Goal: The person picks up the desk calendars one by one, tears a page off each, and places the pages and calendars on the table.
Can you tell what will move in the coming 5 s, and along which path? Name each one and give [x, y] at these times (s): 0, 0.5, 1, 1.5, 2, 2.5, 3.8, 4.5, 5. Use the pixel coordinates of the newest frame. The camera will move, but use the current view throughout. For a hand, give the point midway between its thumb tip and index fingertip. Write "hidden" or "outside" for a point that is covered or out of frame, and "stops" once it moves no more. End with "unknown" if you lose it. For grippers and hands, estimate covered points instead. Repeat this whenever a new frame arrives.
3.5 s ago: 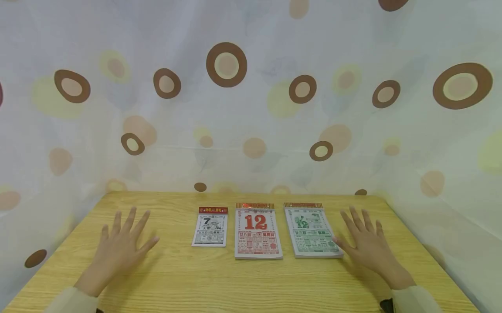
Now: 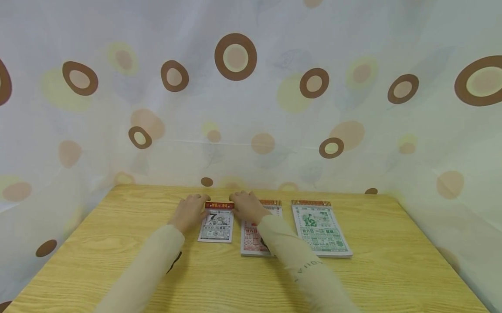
small black-print calendar with red header: [217, 223] [217, 222] [217, 223] [215, 221] [217, 216] [220, 212] [245, 202] [257, 197] [257, 194]
calendar page with black number 7: [217, 226] [216, 226] [216, 225] [214, 224] [217, 220] [220, 215] [245, 206] [257, 200] [257, 198]
left hand: [218, 203] [219, 203] [219, 204] [218, 200] [218, 194] [219, 189] [244, 181] [253, 175] [253, 172]
right hand: [237, 204] [237, 204] [237, 205] [236, 203] [238, 196] [240, 191] [265, 180] [279, 174] [284, 178]

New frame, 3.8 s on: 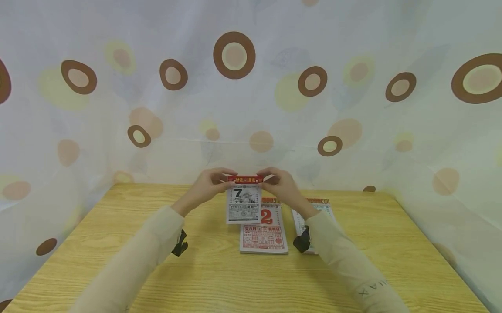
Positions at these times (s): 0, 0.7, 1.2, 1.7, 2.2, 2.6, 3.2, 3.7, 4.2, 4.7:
small black-print calendar with red header: [244, 200] [256, 194] [256, 192] stops
calendar page with black number 7: [244, 203] [256, 198] [256, 196] [258, 194] [258, 194] [258, 193] stops
left hand: [243, 179] [252, 173] [252, 171] stops
right hand: [263, 179] [278, 172] [283, 176] [269, 198] [262, 204] [261, 205] [260, 206] [262, 209] [265, 205] [270, 199]

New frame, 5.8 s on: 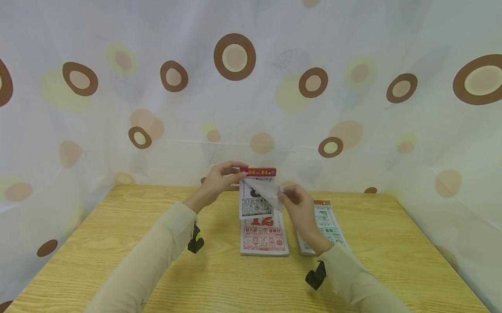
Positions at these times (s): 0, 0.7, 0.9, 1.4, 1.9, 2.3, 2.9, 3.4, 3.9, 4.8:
calendar page with black number 7: [266, 190] [268, 191] [269, 192] [271, 193] [272, 193] [275, 194] [276, 194] [280, 194] [281, 195] [286, 193]
right hand: [284, 192] [286, 192] [287, 192] [290, 191] [291, 191] [294, 190] [296, 189] [302, 188] [302, 187] [306, 188]

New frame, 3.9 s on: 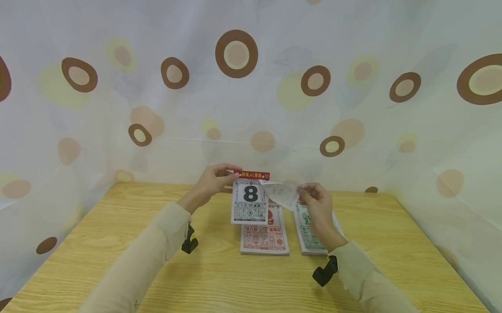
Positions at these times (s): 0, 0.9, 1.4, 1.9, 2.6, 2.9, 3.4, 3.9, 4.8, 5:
small black-print calendar with red header: [250, 197] [252, 197] [252, 198] [247, 195] [224, 191] [218, 189] [208, 189] [208, 191] [214, 202] [213, 203]
calendar page with black number 7: [282, 194] [287, 192] [288, 192] [293, 187] [300, 189] [287, 192] [260, 203] [245, 209] [225, 229] [224, 232]
left hand: [246, 172] [247, 173] [248, 172] [241, 170] [221, 167] [217, 165] [209, 165] [208, 168] [213, 181] [211, 185]
right hand: [304, 187] [308, 188] [309, 187] [318, 185] [321, 186] [308, 188] [280, 195] [261, 200] [244, 219] [243, 223]

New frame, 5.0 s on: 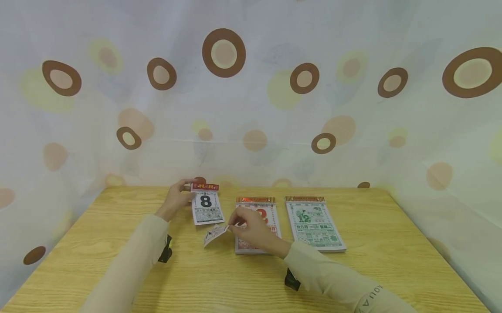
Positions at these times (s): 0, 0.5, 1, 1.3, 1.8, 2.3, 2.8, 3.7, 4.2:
calendar page with black number 7: [217, 233] [215, 233] [213, 238] [211, 241] [209, 247] stops
left hand: [204, 186] [203, 188] [202, 191] [203, 193] [202, 195] [203, 196] [204, 194] [209, 194] [231, 202]
right hand: [236, 224] [232, 229] [227, 241] [225, 247] [223, 252] [220, 253] [215, 251] [239, 223] [259, 208]

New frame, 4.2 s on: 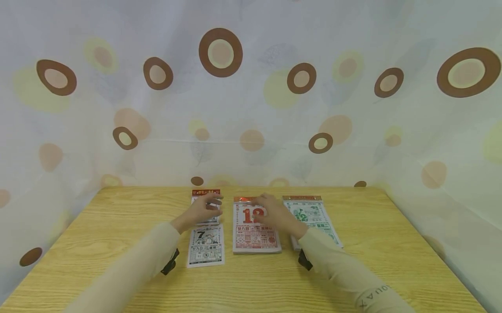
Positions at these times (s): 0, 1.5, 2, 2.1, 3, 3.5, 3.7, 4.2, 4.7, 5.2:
calendar with large red number 12: [256, 225] [255, 225] [255, 225] [256, 225] [256, 223] [256, 221] [257, 219] [257, 213] [259, 208] [259, 206]
left hand: [229, 202] [245, 202] [244, 199] [244, 198] [247, 191] [248, 188] [248, 186] [249, 181] [250, 176] [251, 174]
right hand: [257, 208] [270, 201] [271, 199] [271, 199] [275, 193] [276, 190] [277, 188] [280, 183] [281, 178] [282, 175]

